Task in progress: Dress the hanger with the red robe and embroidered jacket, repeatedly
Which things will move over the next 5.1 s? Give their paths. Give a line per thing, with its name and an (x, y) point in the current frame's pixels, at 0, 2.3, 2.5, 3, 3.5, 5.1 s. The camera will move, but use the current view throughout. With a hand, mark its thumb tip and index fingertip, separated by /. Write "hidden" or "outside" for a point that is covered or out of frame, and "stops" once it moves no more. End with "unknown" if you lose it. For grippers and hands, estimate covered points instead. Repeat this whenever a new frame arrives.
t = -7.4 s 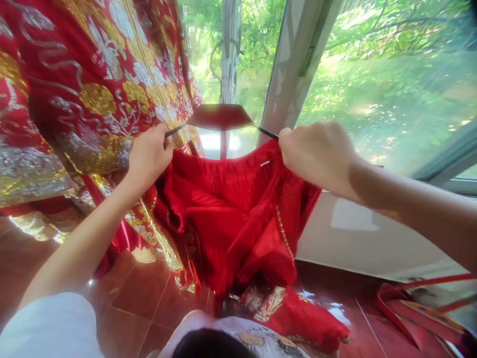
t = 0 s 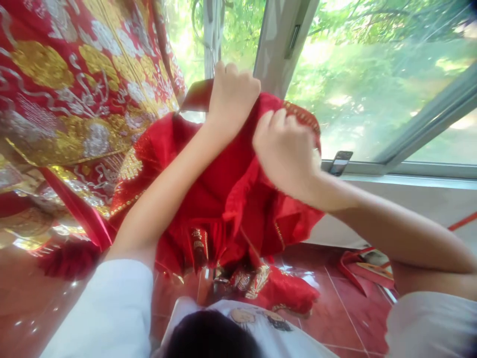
red pleated robe with drawstring: (220, 194) (199, 192) (194, 192) (211, 189) (222, 188) (210, 189)
brown wooden hanger: (205, 95) (193, 93) (194, 92) (197, 91) (209, 96) (209, 96)
left hand: (246, 89)/(252, 108) (267, 110)/(249, 112) (264, 112)/(246, 112) (263, 113)/(243, 113) (148, 119)/(158, 88) unknown
right hand: (275, 121)/(263, 119) (273, 173)/(275, 173) (268, 189)/(268, 192) unknown

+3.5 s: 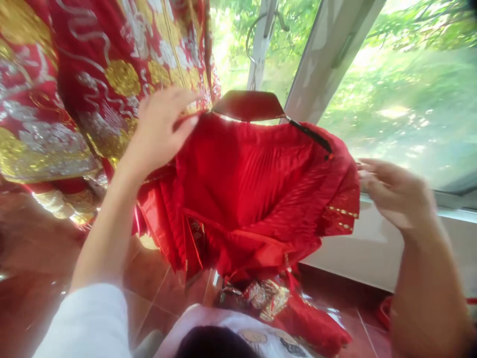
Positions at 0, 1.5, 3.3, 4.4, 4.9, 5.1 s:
red pleated robe with drawstring: (250, 194) (238, 193) (243, 189) (247, 186) stops
right hand: (350, 179)/(344, 171) (250, 235)/(252, 250) (232, 211)/(226, 225) (230, 217)/(228, 218) (239, 229)/(239, 232) (228, 231)/(227, 231)

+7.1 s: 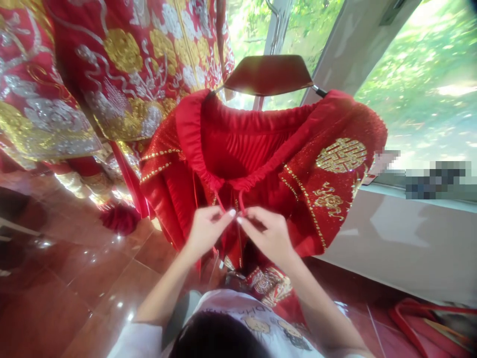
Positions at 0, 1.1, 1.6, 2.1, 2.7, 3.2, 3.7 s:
red pleated robe with drawstring: (253, 179) (248, 188) (249, 186) (236, 193) (235, 199) (240, 198) (244, 188)
left hand: (233, 209)/(228, 227) (213, 167)/(221, 153) (194, 176)/(196, 183) (235, 149)/(230, 157) (225, 162)/(224, 165) (220, 153)/(214, 152) (224, 150)/(217, 148)
right hand: (243, 217)/(241, 220) (255, 160)/(252, 162) (267, 177)/(263, 181) (245, 153)/(234, 152) (242, 157)/(240, 165) (256, 154)/(256, 156) (266, 159)/(267, 146)

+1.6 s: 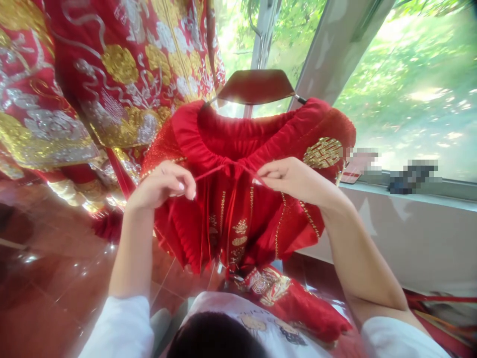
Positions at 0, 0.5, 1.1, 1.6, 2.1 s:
red pleated robe with drawstring: (242, 189) (230, 195) (230, 202) (235, 200) (238, 191)
left hand: (191, 181)/(192, 187) (228, 155)/(224, 162) (219, 167)/(218, 170) (215, 159)/(209, 157) (218, 156)/(211, 154)
right hand: (259, 179)/(256, 183) (237, 158)/(228, 158) (235, 162)/(233, 169) (247, 159)/(248, 161) (257, 163)/(257, 151)

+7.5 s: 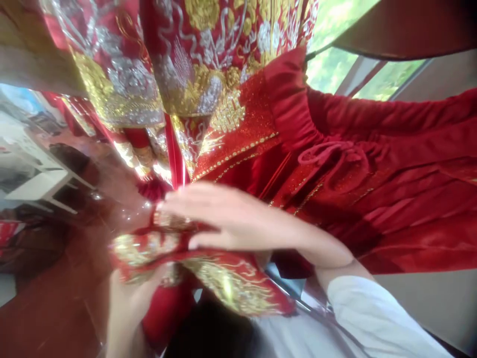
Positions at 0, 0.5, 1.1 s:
red jacket with gold embroidery: (190, 268) (199, 181) (210, 83)
right hand: (188, 231)/(166, 199) (253, 95)/(250, 84) (261, 44)/(268, 35)

